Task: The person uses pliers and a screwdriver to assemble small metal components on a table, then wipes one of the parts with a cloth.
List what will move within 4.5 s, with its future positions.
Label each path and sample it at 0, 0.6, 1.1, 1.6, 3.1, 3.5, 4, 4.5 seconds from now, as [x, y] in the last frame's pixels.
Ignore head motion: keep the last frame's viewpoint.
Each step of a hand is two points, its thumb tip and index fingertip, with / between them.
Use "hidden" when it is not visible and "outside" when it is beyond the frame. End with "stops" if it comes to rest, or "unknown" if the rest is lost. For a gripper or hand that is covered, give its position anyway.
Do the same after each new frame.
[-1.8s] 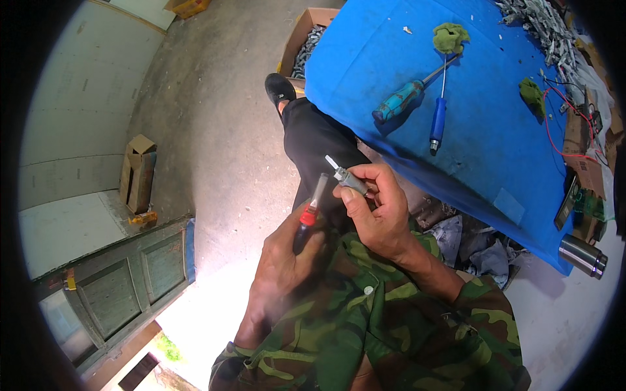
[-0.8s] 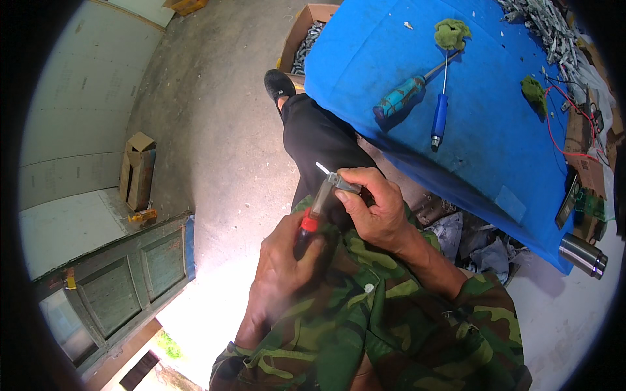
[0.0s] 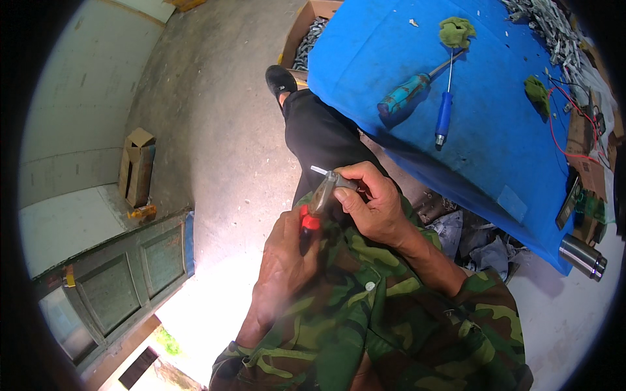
red-handled pliers: [310, 220] [301, 218] [309, 209] [313, 207] [322, 205] [320, 205] [316, 194] [303, 196]
small silver metal component: [341, 181] [341, 173] [349, 168] [343, 171] [356, 168] [355, 169] [361, 163] [368, 160]
left hand: [313, 234]/[307, 209] [302, 230]/[295, 209] [316, 227]/[306, 199] [317, 225]/[308, 196] [326, 223]/[315, 195] [322, 221]/[312, 193] [323, 214]/[315, 188] [317, 213]/[302, 185]
right hand: [338, 193]/[337, 179] [343, 187]/[335, 171] [354, 174]/[340, 157] [353, 179]/[339, 157] [372, 162]/[351, 159] [368, 164]/[349, 158] [378, 155]/[355, 153] [383, 152]/[362, 151]

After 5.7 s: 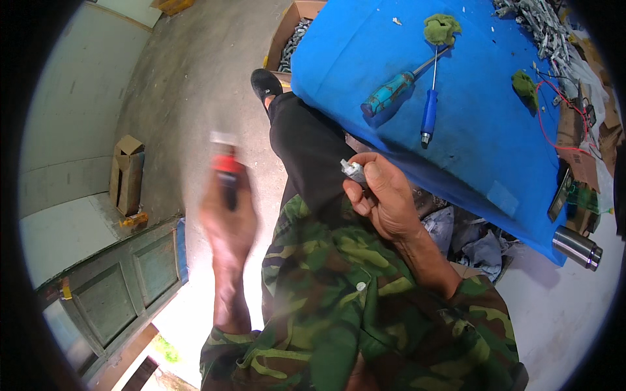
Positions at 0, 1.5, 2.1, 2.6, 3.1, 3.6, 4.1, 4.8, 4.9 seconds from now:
red-handled pliers: [226, 166] [295, 192] [325, 202] [327, 205] [325, 204] [324, 205] [324, 204] [330, 199] [331, 197]
small silver metal component: [354, 171] [368, 175] [375, 169] [366, 175] [362, 177] [360, 176] [361, 174] [362, 170] [367, 170]
left hand: [253, 189]/[250, 168] [304, 213]/[296, 192] [328, 221]/[323, 195] [325, 224]/[324, 194] [320, 226]/[319, 200] [322, 225]/[318, 207] [320, 225]/[317, 201] [328, 219]/[321, 200] [332, 220]/[323, 201]
right hand: [371, 163]/[352, 164] [372, 189]/[374, 163] [373, 180]/[376, 160] [364, 186]/[365, 167] [359, 189]/[362, 167] [359, 186]/[357, 172] [356, 185]/[362, 168] [366, 178]/[361, 165] [364, 179]/[366, 159]

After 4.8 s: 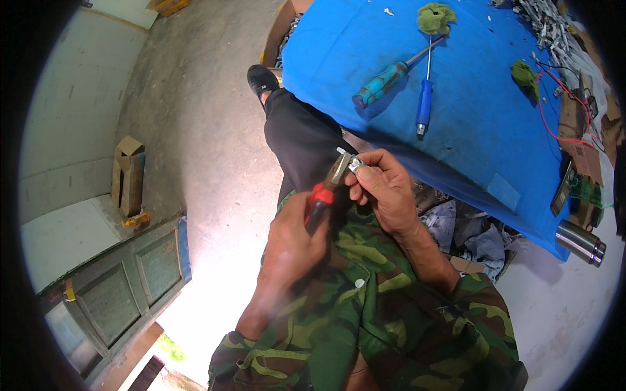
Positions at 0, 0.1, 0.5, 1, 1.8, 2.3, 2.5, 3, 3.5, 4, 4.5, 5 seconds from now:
red-handled pliers: [323, 195] [324, 192] [356, 182] [330, 80] [372, 49] stops
small silver metal component: [356, 164] [361, 163] [398, 154] [453, 116] [449, 112] stops
teal-handled screwdriver: [380, 85] [380, 85] [380, 85] [380, 85] [380, 85] [334, 93] [304, 83] [398, 86] [402, 87] [423, 77] [461, 81] [449, 82]
left hand: [323, 215]/[315, 196] [327, 215]/[317, 196] [357, 208]/[346, 180] [332, 107]/[316, 90] [374, 100]/[369, 66] [334, 106]/[322, 86] [308, 84]/[288, 63] [421, 96]/[358, 44] [423, 96]/[366, 50] [444, 86]/[393, 37] [480, 103]/[457, 39] [477, 110]/[460, 47]
right hand: [359, 172]/[355, 158] [357, 173]/[359, 153] [394, 162]/[403, 144] [457, 124]/[460, 113] [449, 121]/[457, 108] [447, 122]/[451, 112] [446, 123]/[450, 114] [444, 123]/[449, 115] [444, 125]/[449, 115] [445, 125]/[449, 116] [444, 125]/[448, 115] [447, 121]/[448, 113]

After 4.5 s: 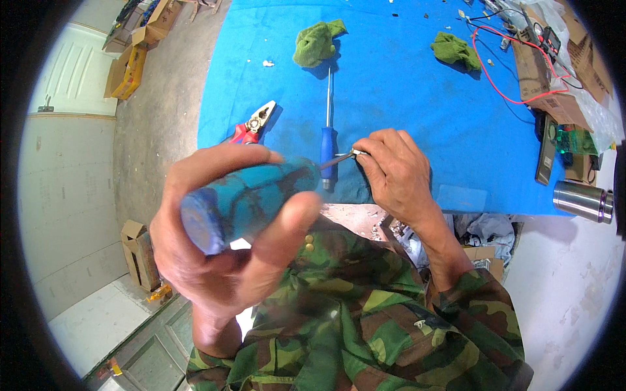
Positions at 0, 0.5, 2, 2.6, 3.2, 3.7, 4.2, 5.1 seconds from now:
small silver metal component: [359, 152] [358, 151] [358, 150] hidden hidden [377, 149] stops
teal-handled screwdriver: [252, 200] [254, 196] [261, 190] [310, 117] [316, 88] [395, 57] [424, 57] [471, 138]
left hand: [300, 197]/[241, 146] [304, 201]/[252, 147] [299, 198]/[261, 155] [346, 152]/[303, 126] [332, 158]/[299, 105] [384, 164]/[362, 124] [356, 148]/[359, 129] [347, 148]/[350, 141]
right hand: [362, 160]/[363, 148] [364, 154]/[362, 146] [365, 153]/[362, 144] [344, 162]/[317, 89] [297, 154]/[281, 90] [332, 118]/[332, 90] [346, 113]/[346, 80] [386, 149]/[391, 123]

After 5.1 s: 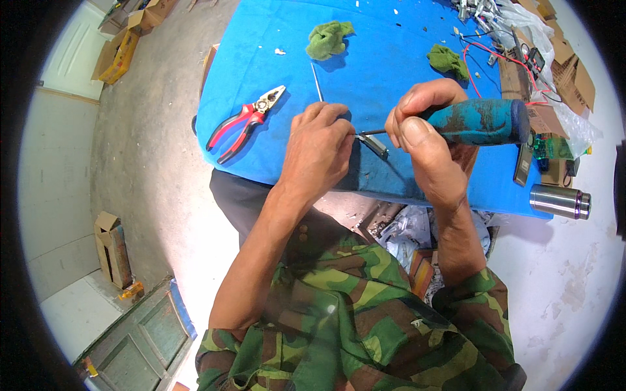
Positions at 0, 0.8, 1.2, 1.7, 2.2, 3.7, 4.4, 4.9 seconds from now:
teal-handled screwdriver: [471, 123] [457, 114] [461, 110] [464, 111] hidden [440, 108] [461, 112] [461, 119]
right hand: [404, 126]/[408, 106] [373, 104]/[381, 106] stops

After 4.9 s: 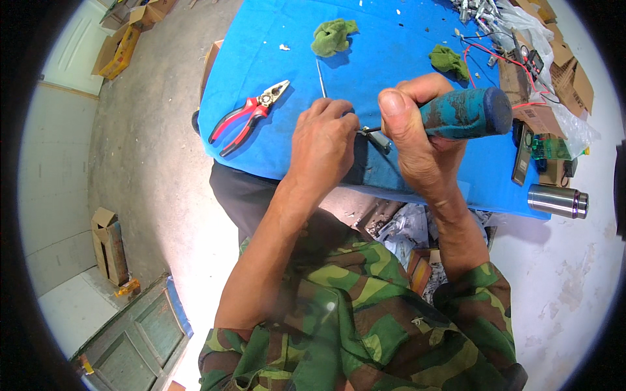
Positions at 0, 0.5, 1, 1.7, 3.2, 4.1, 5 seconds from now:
red-handled pliers: [254, 108] [254, 108] [254, 108] [254, 108] [248, 114] [444, 118] [423, 120]
teal-handled screwdriver: [463, 113] [465, 131] [467, 124] [467, 128] [427, 94] [414, 93] [393, 110]
left hand: [353, 128]/[359, 119] [349, 129]/[355, 118] [349, 131]/[356, 126] [349, 133]/[354, 129] [248, 130]/[235, 118] [361, 145]/[362, 41] [317, 142]/[352, 27]
right hand: [378, 99]/[388, 105] [383, 114]/[397, 112] [388, 107]/[397, 108] [380, 107]/[393, 107] [362, 86]/[375, 101] [355, 84]/[354, 64] [354, 87]/[363, 81]

